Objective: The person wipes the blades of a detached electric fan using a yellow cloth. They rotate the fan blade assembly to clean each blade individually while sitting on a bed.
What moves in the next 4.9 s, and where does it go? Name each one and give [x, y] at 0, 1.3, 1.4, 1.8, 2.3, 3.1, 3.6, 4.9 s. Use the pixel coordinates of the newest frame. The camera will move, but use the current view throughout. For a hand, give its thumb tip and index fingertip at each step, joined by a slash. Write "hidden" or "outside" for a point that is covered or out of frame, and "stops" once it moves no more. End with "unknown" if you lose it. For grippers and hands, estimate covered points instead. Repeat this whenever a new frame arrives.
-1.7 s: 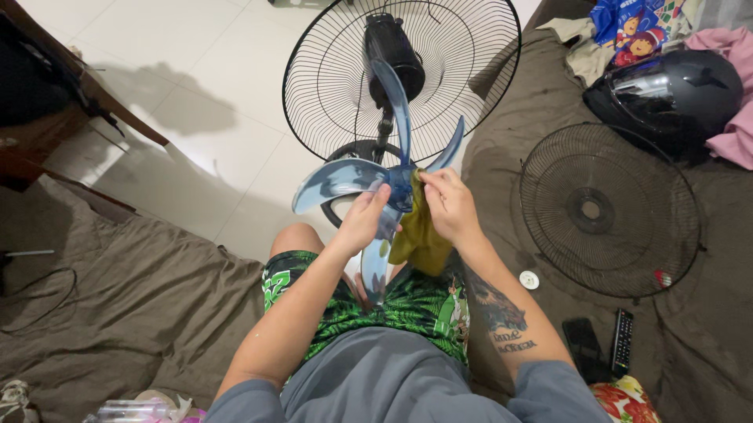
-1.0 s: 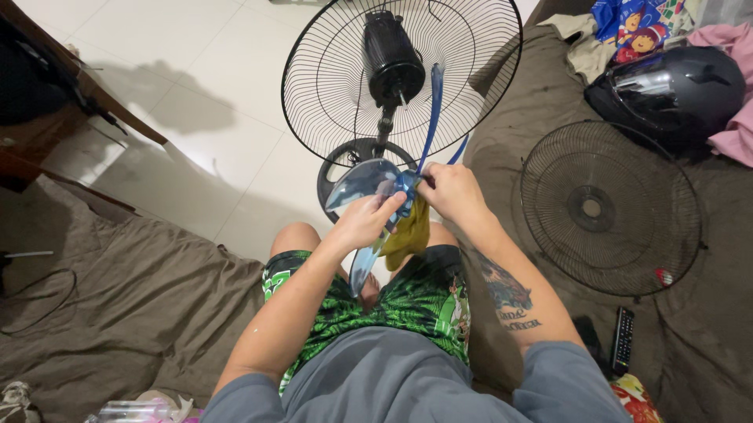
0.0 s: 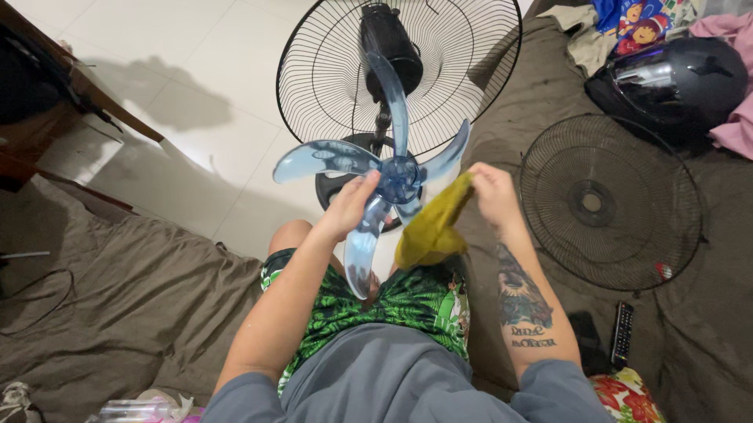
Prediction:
yellow cloth: [433, 228] [507, 198] [489, 196] [405, 233] [417, 224] [417, 213] [406, 223] [416, 226]
left hand: [376, 174]/[392, 188] [370, 182]/[385, 180] [374, 180]/[388, 180] [383, 181]/[394, 179] [390, 183]/[398, 189] [373, 178]/[386, 187] [384, 182]/[392, 199] [375, 169]/[390, 183]
right hand: [472, 177]/[463, 181] [528, 152]/[525, 160] [499, 162]/[498, 168] [413, 192]/[417, 188] [423, 182]/[417, 173] [445, 171]/[447, 166] [407, 190]/[409, 179] [411, 194]/[408, 183]

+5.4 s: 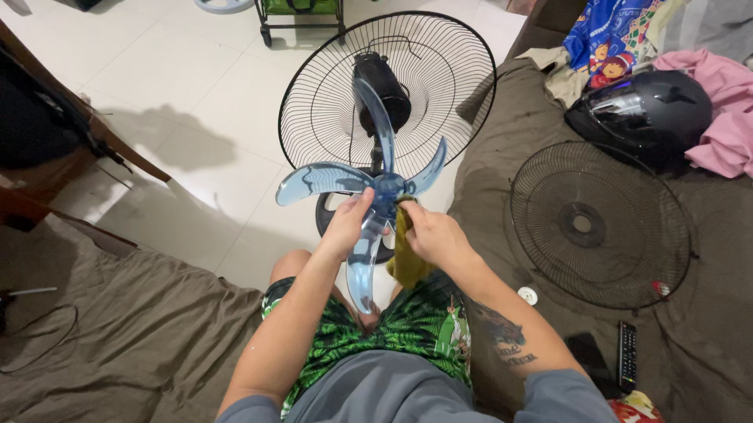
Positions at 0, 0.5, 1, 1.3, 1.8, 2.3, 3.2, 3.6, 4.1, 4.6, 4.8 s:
translucent blue fan blade assembly: [388, 192] [390, 190] [404, 184] [398, 193] [395, 200] [405, 185] [397, 172] [389, 176] [380, 168] [375, 148] [380, 153]
yellow cloth: [407, 249] [410, 248] [430, 259] [416, 252] [417, 258] [419, 248] [417, 239] [377, 242] [380, 232] [391, 216] [391, 218]
left hand: [368, 188]/[383, 202] [371, 191]/[386, 200] [425, 235]/[425, 223] [550, 293]/[554, 272] [578, 318]/[588, 287] [562, 366]/[597, 325] [408, 197]/[385, 158] [379, 183]/[377, 167] [371, 176]/[367, 158] [360, 159]/[362, 139] [364, 169]/[359, 143]
right hand: [410, 229]/[404, 204] [400, 244]/[401, 206] [404, 227]/[414, 198] [401, 233]/[411, 204] [400, 237]/[409, 208] [410, 222]/[419, 195] [400, 216]/[410, 183] [399, 212]/[390, 198] [391, 200]/[387, 191] [420, 187]/[420, 173] [411, 189]/[408, 175]

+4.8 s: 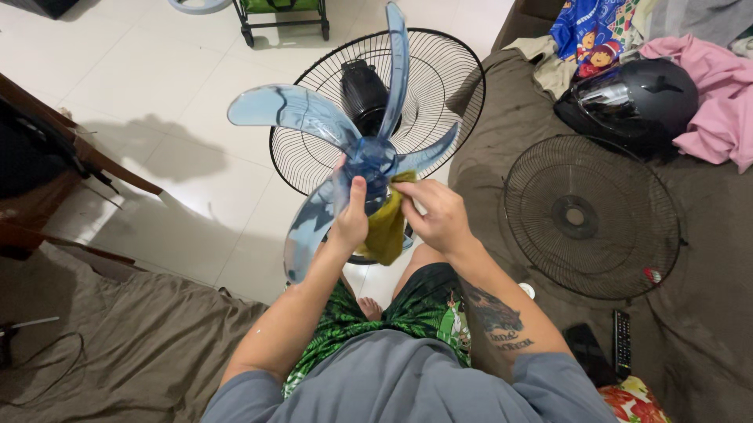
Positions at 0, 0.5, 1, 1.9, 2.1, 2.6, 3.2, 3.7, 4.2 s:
translucent blue fan blade assembly: [371, 162] [381, 171] [376, 165] [393, 185] [398, 183] [391, 178] [390, 183] stops
yellow cloth: [386, 226] [386, 237] [389, 235] [393, 253] [392, 245] [391, 241] [377, 247] [381, 249] [392, 244]
left hand: [357, 179]/[350, 154] [372, 193]/[363, 166] [348, 174]/[366, 161] [368, 185]/[387, 192] [376, 192]/[390, 188] [375, 188]/[378, 171] [382, 192]/[378, 174] [371, 186]/[376, 175] [369, 185]/[373, 169]
right hand: [403, 197]/[399, 183] [391, 209]/[391, 194] [409, 207]/[408, 194] [399, 211]/[396, 201] [391, 214]/[388, 203] [404, 209]/[400, 198] [399, 215]/[399, 197] [401, 218]/[398, 198] [415, 210]/[417, 201]

